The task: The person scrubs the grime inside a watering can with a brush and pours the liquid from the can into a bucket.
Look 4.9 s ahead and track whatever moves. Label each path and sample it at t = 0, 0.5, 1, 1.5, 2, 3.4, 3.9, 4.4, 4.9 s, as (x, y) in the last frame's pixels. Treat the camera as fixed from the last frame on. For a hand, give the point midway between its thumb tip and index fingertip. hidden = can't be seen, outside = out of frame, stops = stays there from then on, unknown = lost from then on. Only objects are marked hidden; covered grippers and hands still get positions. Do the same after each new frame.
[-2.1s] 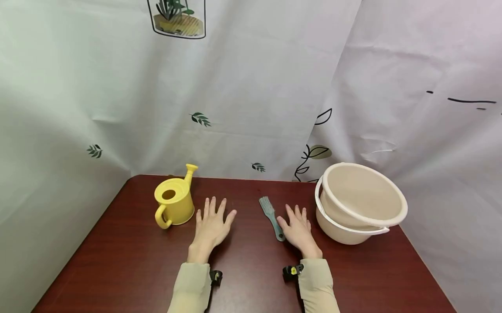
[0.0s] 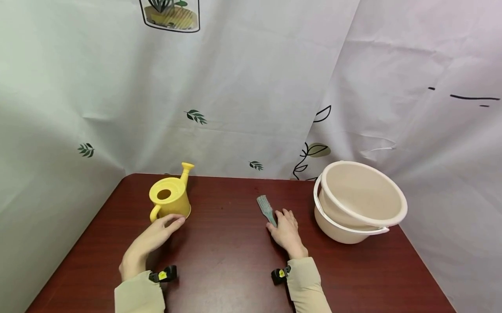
yellow watering can: (170, 199) (170, 199) (170, 199) (170, 200) (173, 201) (182, 197) (190, 195) (203, 193) (207, 192)
gray-green scrub brush: (270, 216) (270, 216) (270, 216) (270, 215) (270, 215) (270, 211) (268, 203) (271, 199) (272, 198)
left hand: (178, 221) (148, 229) (153, 216) (158, 215) (163, 218) (178, 216) (183, 212) (195, 211) (200, 211)
right hand: (269, 220) (269, 221) (269, 221) (269, 221) (270, 223) (272, 220) (268, 211) (270, 208) (273, 207)

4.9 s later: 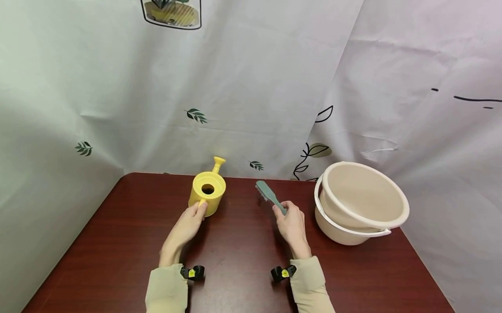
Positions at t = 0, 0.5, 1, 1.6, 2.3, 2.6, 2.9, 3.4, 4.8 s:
yellow watering can: (207, 192) (211, 193) (215, 192) (217, 192) (218, 192) (219, 192) (220, 193) (221, 193) (225, 194)
gray-green scrub brush: (273, 198) (272, 195) (268, 193) (259, 193) (251, 194) (250, 195) (250, 195) (248, 195) (240, 198)
left hand: (200, 212) (205, 212) (210, 212) (213, 213) (216, 214) (217, 215) (218, 216) (220, 217) (224, 219)
right hand: (274, 208) (273, 205) (270, 204) (264, 204) (257, 201) (256, 201) (255, 200) (253, 200) (241, 202)

